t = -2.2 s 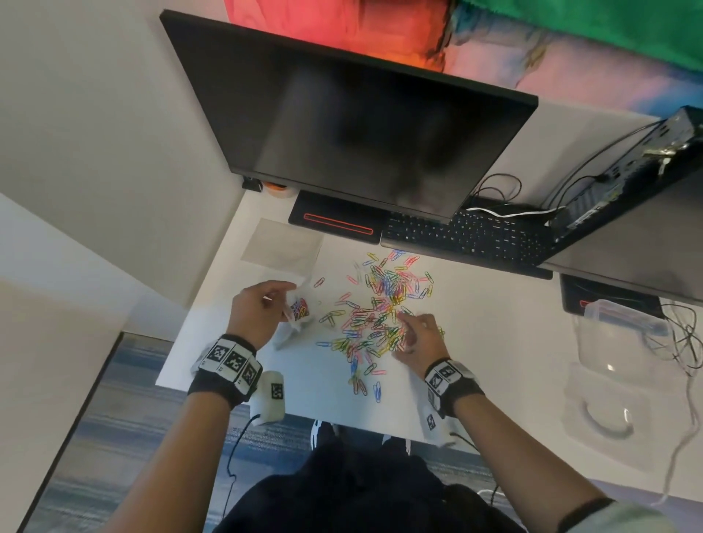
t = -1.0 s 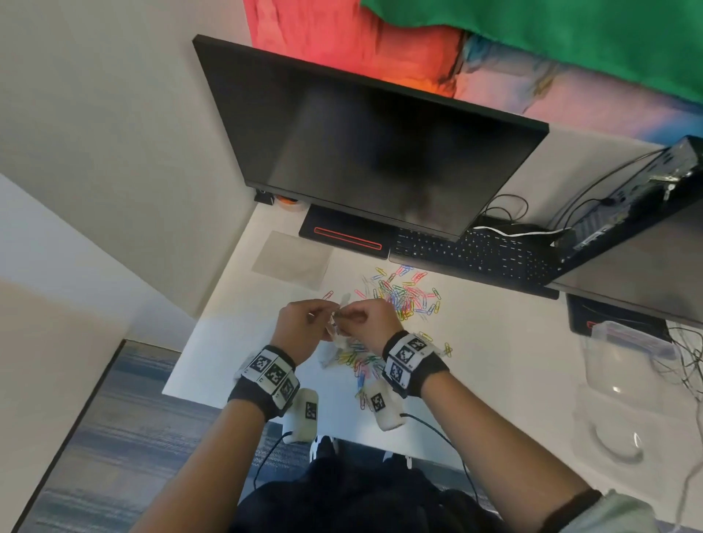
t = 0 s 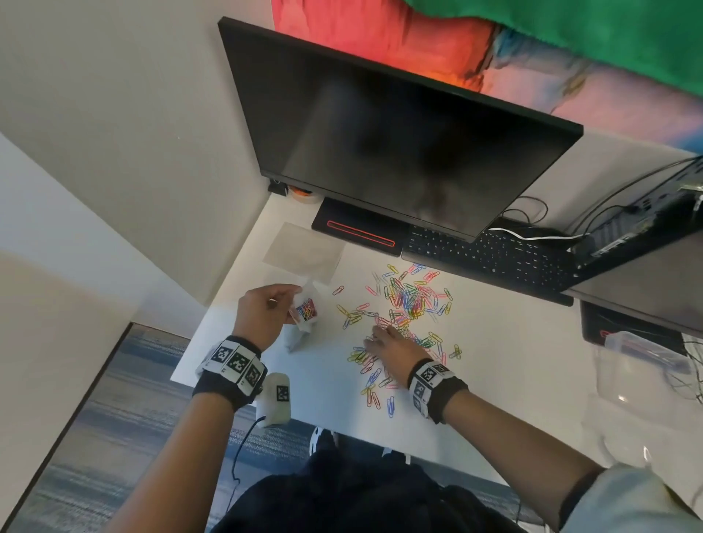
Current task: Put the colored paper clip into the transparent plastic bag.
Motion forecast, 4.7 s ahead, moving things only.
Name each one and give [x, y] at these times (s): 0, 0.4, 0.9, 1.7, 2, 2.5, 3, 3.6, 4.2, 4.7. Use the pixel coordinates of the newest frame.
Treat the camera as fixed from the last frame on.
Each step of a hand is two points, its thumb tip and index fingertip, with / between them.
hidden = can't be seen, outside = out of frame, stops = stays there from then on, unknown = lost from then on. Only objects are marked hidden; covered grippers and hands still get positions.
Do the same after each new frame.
small transparent plastic bag: [305, 309] [328, 316] [361, 314] [367, 319] [369, 319] [361, 313] [353, 311] [361, 314] [354, 313] [305, 318]
left hand: [286, 294]/[300, 293] [316, 300]/[327, 300] [352, 304]/[363, 306] [361, 310]/[375, 309] [366, 309]/[377, 309] [344, 298]/[355, 295] [337, 298]/[346, 294] [348, 304]/[357, 302] [347, 306]/[356, 302] [277, 311]/[286, 304]
right hand: [394, 360]/[367, 341] [399, 337]/[392, 335] [376, 304]/[373, 297] [371, 317]/[364, 320] [368, 320]/[363, 321] [419, 345]/[442, 329] [403, 365]/[399, 348] [396, 304]/[390, 301] [363, 307]/[352, 309] [358, 279]/[345, 276]

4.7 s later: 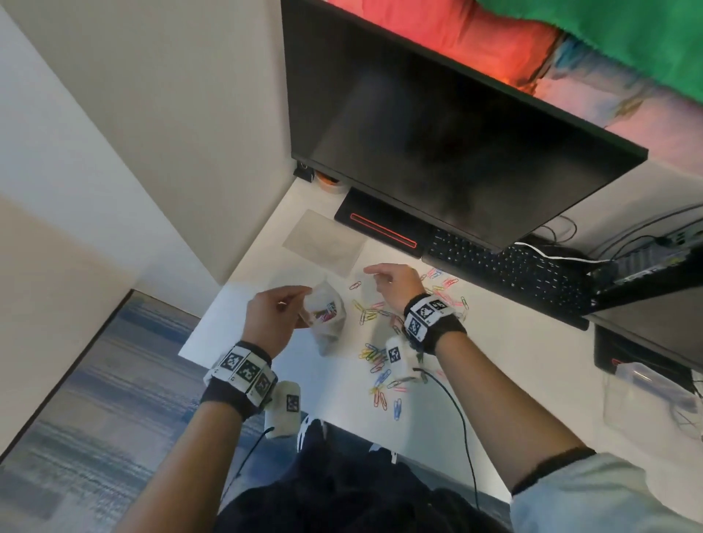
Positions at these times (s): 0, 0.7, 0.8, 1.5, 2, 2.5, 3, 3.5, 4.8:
small transparent plastic bag: [325, 310] [324, 316] [327, 317] [358, 320] [350, 318] [341, 317] [347, 319] [369, 327] [368, 329]
left hand: [298, 299]/[308, 294] [301, 305]/[311, 301] [307, 308]/[317, 304] [349, 310]/[359, 309] [334, 304]/[346, 301] [322, 303]/[333, 300] [330, 308]/[338, 304] [354, 318]/[363, 319] [355, 315]/[365, 316]
right hand: [382, 276]/[367, 272] [402, 364]/[384, 321] [399, 362]/[387, 327] [368, 312]/[363, 307] [397, 299]/[378, 297] [361, 397]/[354, 354] [400, 385]/[382, 372] [404, 316]/[400, 308] [377, 402]/[431, 351]

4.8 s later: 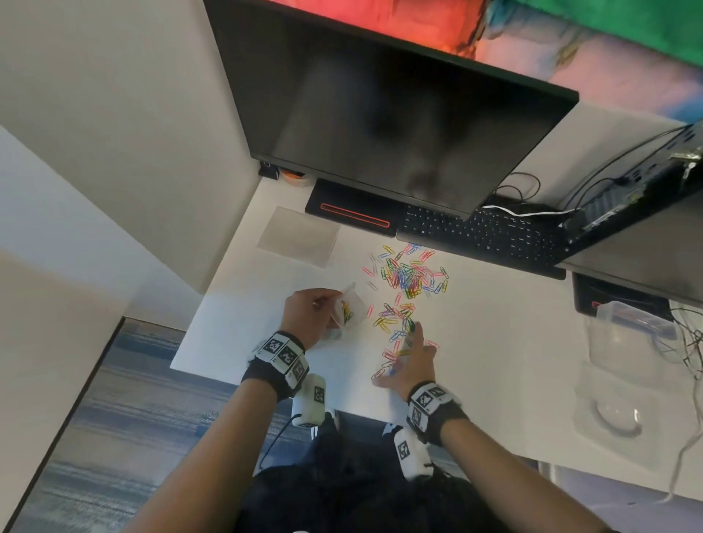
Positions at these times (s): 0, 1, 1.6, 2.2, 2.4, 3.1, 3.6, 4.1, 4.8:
small transparent plastic bag: [348, 310] [357, 308] [364, 309] [357, 298] [352, 298] [356, 300] [370, 299] [365, 288] [360, 288]
left hand: [334, 299]/[343, 298] [345, 298]/[355, 298] [356, 301]/[366, 300] [341, 285]/[352, 283] [336, 286]/[345, 284] [339, 288]/[352, 287] [362, 287]/[373, 291] [347, 279]/[360, 276] [341, 281]/[350, 277]
right hand: [371, 380]/[416, 323] [400, 297]/[397, 296] [373, 308]/[360, 309] [393, 361]/[418, 304] [389, 323]/[413, 285] [420, 300]/[418, 297] [377, 285]/[373, 290] [421, 343]/[455, 308] [399, 290]/[393, 285]

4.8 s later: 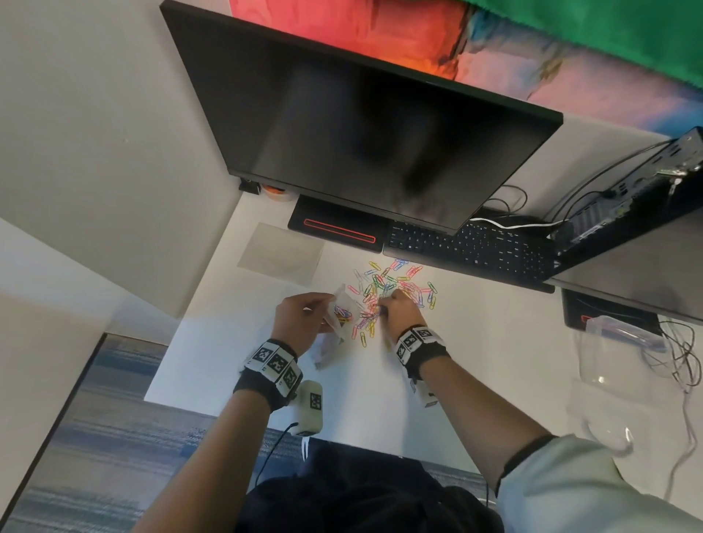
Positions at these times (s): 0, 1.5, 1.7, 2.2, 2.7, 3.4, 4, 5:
small transparent plastic bag: [344, 312] [314, 307] [303, 308] [318, 316] [338, 319] [345, 320] [347, 298] [344, 302]
pile of colored paper clips: [391, 292] [372, 305] [383, 289] [390, 297] [390, 297] [390, 297] [390, 297] [379, 307]
left hand: [324, 305]/[333, 301] [291, 300]/[301, 295] [279, 301]/[291, 296] [302, 310]/[312, 306] [333, 302]/[339, 312] [344, 304]/[357, 305] [330, 289]/[339, 286] [325, 293]/[335, 289]
right hand: [386, 309]/[379, 304] [358, 275]/[359, 269] [337, 312]/[339, 288] [387, 335]/[365, 314] [391, 284]/[387, 281] [344, 317]/[344, 313] [413, 276]/[415, 266] [384, 285]/[385, 281]

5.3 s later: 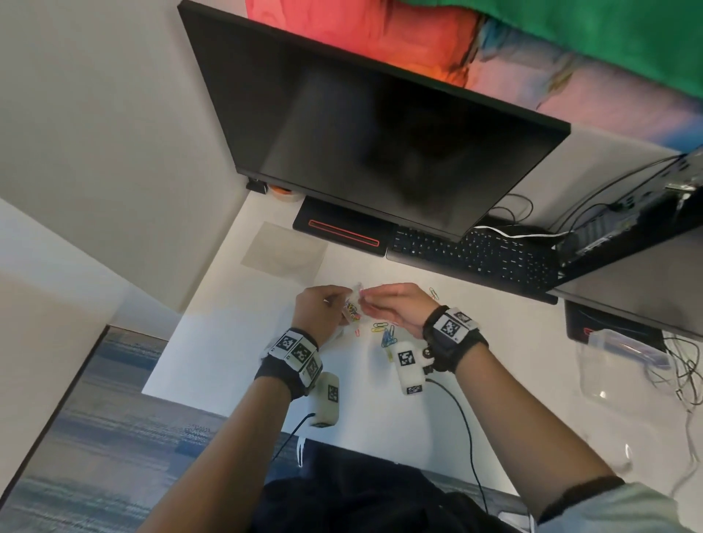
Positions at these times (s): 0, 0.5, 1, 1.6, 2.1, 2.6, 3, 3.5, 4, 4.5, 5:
small transparent plastic bag: [353, 307] [353, 309] [334, 310] [338, 314] [351, 312] [344, 317] [321, 312] [325, 315] [343, 320] [363, 323] [349, 320]
left hand: [341, 297]/[350, 294] [343, 300]/[352, 297] [310, 302]/[321, 297] [316, 306]/[326, 302] [342, 304]/[353, 304] [334, 305]/[347, 302] [298, 302]/[310, 298] [304, 305]/[317, 303] [326, 312]/[337, 309] [353, 313]/[367, 312] [330, 309]/[341, 306]
right hand: [368, 301]/[362, 295] [363, 311]/[346, 317] [410, 298]/[421, 293] [392, 306]/[384, 302] [357, 312]/[352, 305] [353, 316]/[339, 320] [386, 279]/[388, 268] [393, 341]/[369, 317] [395, 315]/[396, 318] [364, 327]/[363, 322] [419, 301]/[411, 291]

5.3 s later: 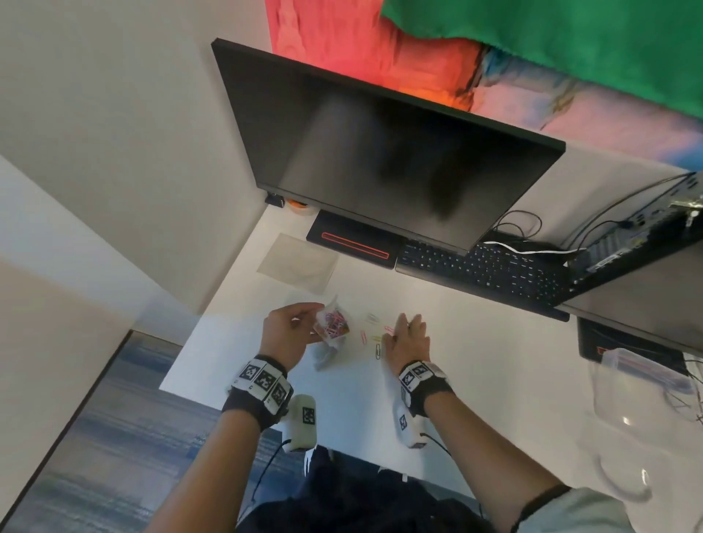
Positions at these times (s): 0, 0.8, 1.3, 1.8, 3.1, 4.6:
small transparent plastic bag: [332, 323] [343, 327] [356, 328] [357, 328] [349, 329] [367, 335]
pile of colored paper clips: [381, 342] [398, 351] [397, 352] hidden [399, 352] [404, 365]
left hand: [311, 316]/[321, 311] [322, 317]/[334, 315] [343, 319]/[356, 319] [348, 320]/[361, 317] [328, 320]/[338, 316] [350, 326]/[364, 326]
right hand: [389, 334]/[405, 316] [411, 372]/[399, 357] [383, 314]/[383, 308] [362, 330]/[354, 332] [403, 388]/[386, 364] [405, 306]/[394, 304]

